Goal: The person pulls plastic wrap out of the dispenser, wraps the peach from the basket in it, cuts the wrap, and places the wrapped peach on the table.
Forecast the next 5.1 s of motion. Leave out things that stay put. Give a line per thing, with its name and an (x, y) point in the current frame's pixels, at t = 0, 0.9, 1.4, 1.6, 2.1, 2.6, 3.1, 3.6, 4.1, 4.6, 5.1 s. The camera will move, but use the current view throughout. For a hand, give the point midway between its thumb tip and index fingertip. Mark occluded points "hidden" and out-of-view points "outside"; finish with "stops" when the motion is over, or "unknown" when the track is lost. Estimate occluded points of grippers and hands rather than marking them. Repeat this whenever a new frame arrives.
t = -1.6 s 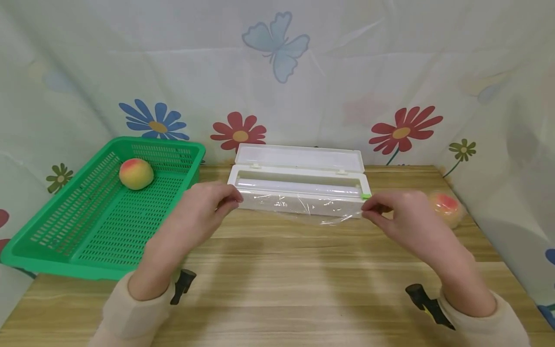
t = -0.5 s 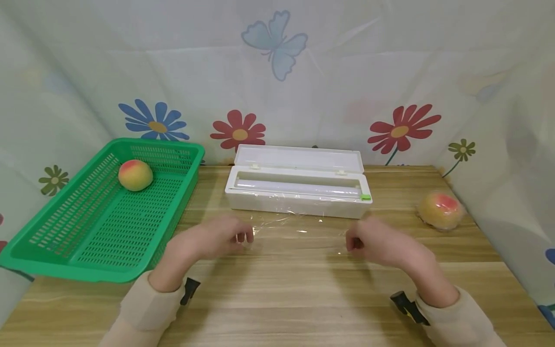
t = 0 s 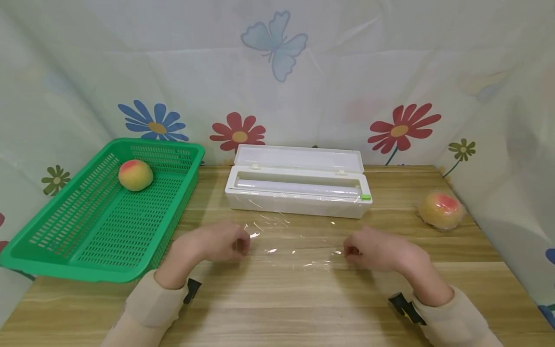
yellow and red peach: (135, 175) (135, 175) (135, 175) (135, 175) (135, 175) (135, 175) (135, 175) (139, 173) (143, 175) (143, 176) (153, 154)
left hand: (247, 255) (247, 262) (257, 241) (247, 226) (215, 192) (178, 157) (147, 155) (150, 166) (153, 170) (154, 166) (166, 146)
right hand: (350, 259) (355, 250) (370, 206) (370, 202) (366, 200) (366, 196) (365, 193) stops

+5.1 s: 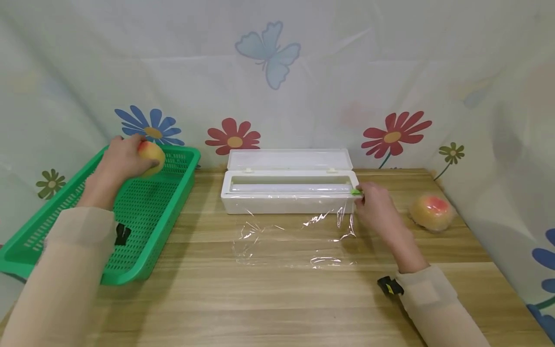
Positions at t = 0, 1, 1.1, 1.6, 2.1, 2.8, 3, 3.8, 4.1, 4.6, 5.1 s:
yellow and red peach: (148, 158) (202, 150) (210, 155) (261, 196) (286, 223) (297, 237) (297, 237) (296, 238) (296, 238) (295, 235) (295, 230)
clear plastic wrap sheet: (294, 236) (294, 236) (294, 236) (294, 236) (294, 236) (294, 236) (294, 236) (315, 231) (315, 232) (311, 226) (310, 222)
left hand: (161, 151) (215, 146) (223, 152) (271, 194) (297, 223) (307, 237) (307, 238) (303, 237) (302, 240) (302, 240) (302, 235)
right hand: (359, 194) (359, 194) (359, 194) (359, 193) (358, 194) (359, 193) (357, 193) (333, 263) (333, 259) (324, 246) (319, 240)

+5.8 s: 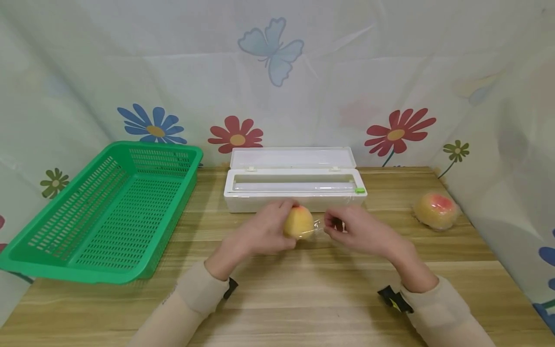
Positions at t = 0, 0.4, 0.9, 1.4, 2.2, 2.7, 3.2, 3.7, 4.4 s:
yellow and red peach: (297, 222) (296, 218) (294, 213) (295, 214) (292, 206) (292, 204) (292, 203) (294, 199) (296, 190)
clear plastic wrap sheet: (315, 221) (315, 217) (302, 208) (297, 205) (295, 200) (292, 197) (290, 196) (291, 195) (298, 189)
left hand: (301, 221) (299, 217) (297, 211) (298, 213) (297, 203) (295, 200) (291, 195) (296, 202) (298, 192)
right hand: (329, 229) (326, 234) (310, 222) (303, 212) (305, 220) (300, 215) (300, 207) (301, 200) (305, 188)

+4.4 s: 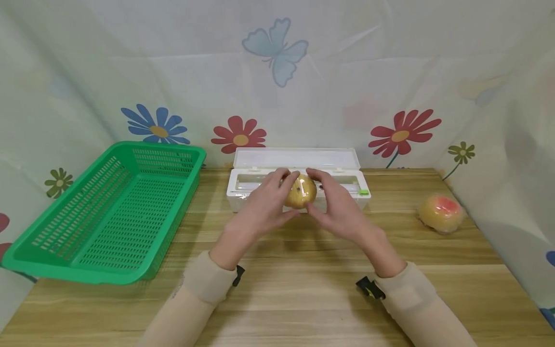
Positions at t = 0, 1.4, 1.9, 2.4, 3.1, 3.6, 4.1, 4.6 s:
yellow and red peach: (300, 191) (298, 183) (295, 181) (292, 183) (292, 189) (294, 199) (294, 208) (296, 218)
clear plastic wrap sheet: (305, 191) (318, 186) (316, 182) (313, 185) (315, 188) (316, 195) (315, 202) (316, 209)
left hand: (302, 194) (304, 187) (299, 184) (297, 183) (296, 191) (297, 200) (296, 208) (297, 219)
right hand: (309, 189) (352, 189) (349, 189) stops

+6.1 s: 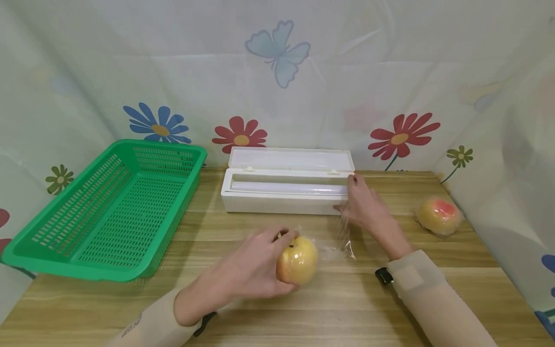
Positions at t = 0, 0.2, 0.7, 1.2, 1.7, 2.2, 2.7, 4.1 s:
yellow and red peach: (297, 261) (297, 266) (295, 276) (293, 288) (292, 293) (290, 288) (291, 287) (289, 265)
clear plastic wrap sheet: (304, 231) (302, 232) (298, 237) (294, 241) (294, 242) (292, 238) (292, 236) (294, 226)
left hand: (303, 258) (303, 263) (302, 275) (300, 285) (299, 288) (295, 291) (295, 282) (295, 259)

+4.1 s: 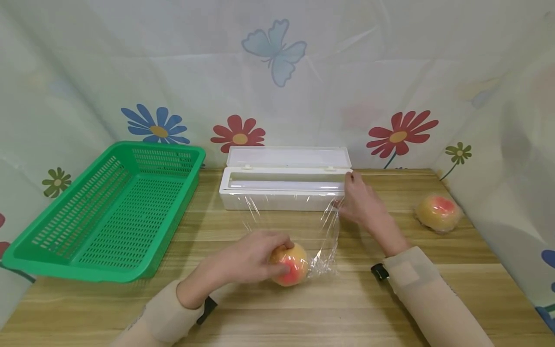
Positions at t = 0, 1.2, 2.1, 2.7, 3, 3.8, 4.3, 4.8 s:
yellow and red peach: (289, 264) (290, 246) (292, 243) (292, 244) (293, 248) (293, 269) (291, 279) (287, 276)
left hand: (295, 258) (298, 247) (300, 243) (298, 248) (298, 251) (298, 273) (294, 282) (292, 279)

